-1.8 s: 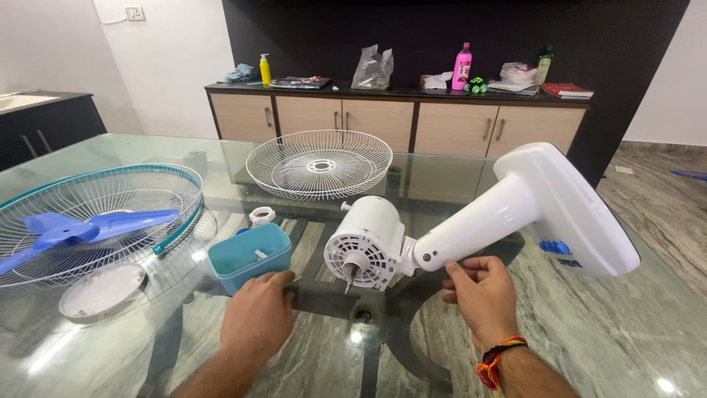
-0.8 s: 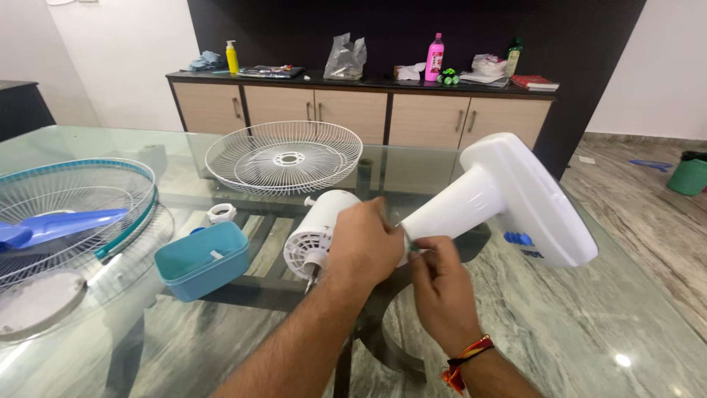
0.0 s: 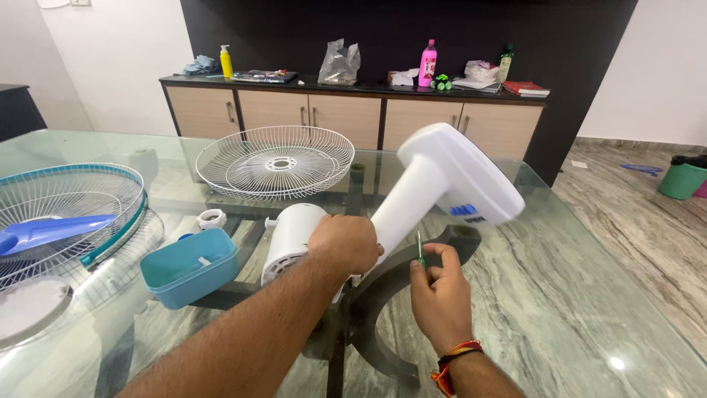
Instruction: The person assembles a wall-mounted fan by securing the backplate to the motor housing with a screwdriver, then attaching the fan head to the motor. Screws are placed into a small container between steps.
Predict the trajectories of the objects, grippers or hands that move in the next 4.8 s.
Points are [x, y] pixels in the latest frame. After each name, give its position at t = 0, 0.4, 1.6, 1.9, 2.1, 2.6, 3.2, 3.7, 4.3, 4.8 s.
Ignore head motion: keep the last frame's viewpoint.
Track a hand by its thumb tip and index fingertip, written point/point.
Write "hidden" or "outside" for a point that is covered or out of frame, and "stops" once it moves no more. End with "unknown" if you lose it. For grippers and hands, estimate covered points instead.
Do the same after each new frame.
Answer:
white fan body with motor and base: [403, 206] [408, 211] [414, 222] [416, 223] [416, 222] [412, 226] [410, 225] [412, 222] [416, 225] [416, 228]
green-handled screwdriver: [421, 259] [408, 272] [396, 280] [401, 282] [401, 284] [393, 290] [392, 285] [386, 285] [387, 286] [393, 289]
left hand: [381, 254]/[359, 251] [368, 258]/[361, 247] [378, 250]/[375, 242] [378, 254]/[372, 242] [378, 255]/[372, 241] [377, 257]/[368, 248] [378, 253]/[359, 245] [382, 243]/[360, 245] [378, 262]/[364, 253] [363, 275]/[365, 251]
right hand: [416, 263]/[421, 253] [402, 276]/[402, 271] [387, 281]/[392, 278] [394, 284]/[408, 287] [391, 283]/[407, 293] [382, 287]/[394, 295] [389, 279]/[400, 305] [383, 295]/[394, 293] [384, 288]/[390, 287] [385, 293]/[387, 287]

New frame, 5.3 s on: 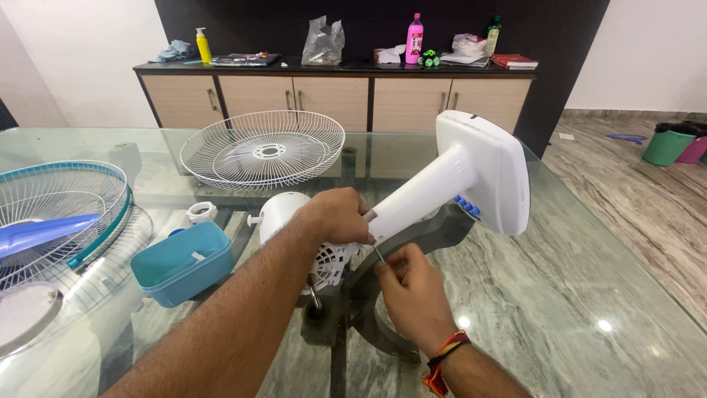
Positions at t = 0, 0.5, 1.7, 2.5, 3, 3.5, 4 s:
white fan body with motor and base: [411, 201] [417, 198] [388, 184] [385, 186] stops
green-handled screwdriver: [386, 265] [393, 259] [370, 257] [363, 248] [358, 249] [364, 257] [362, 256]
left hand: [369, 244]/[367, 229] [372, 241]/[367, 225] [343, 219]/[333, 199] [338, 216]/[328, 201] [336, 216]/[326, 202] [338, 218]/[327, 204] [330, 220]/[328, 200]
right hand: [383, 267]/[387, 266] [395, 260]/[396, 260] [356, 254]/[363, 251] [363, 247]/[368, 249] [359, 251]/[363, 247] [356, 263]/[368, 254] [358, 266]/[370, 252]

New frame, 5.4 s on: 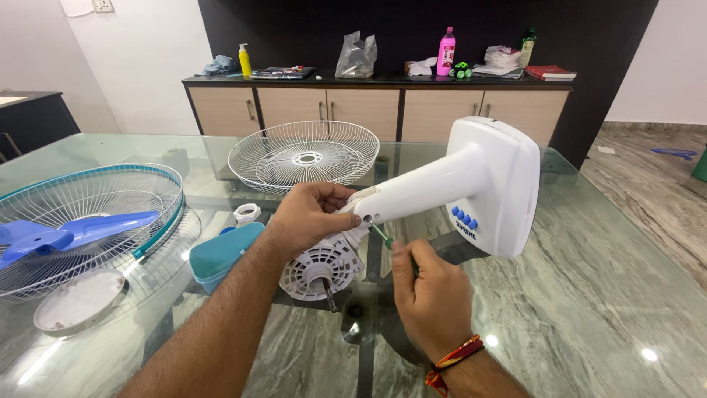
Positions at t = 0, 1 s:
left hand: [358, 222]/[358, 200] [347, 212]/[346, 190]
right hand: [395, 247]/[403, 269] [382, 247]/[390, 257]

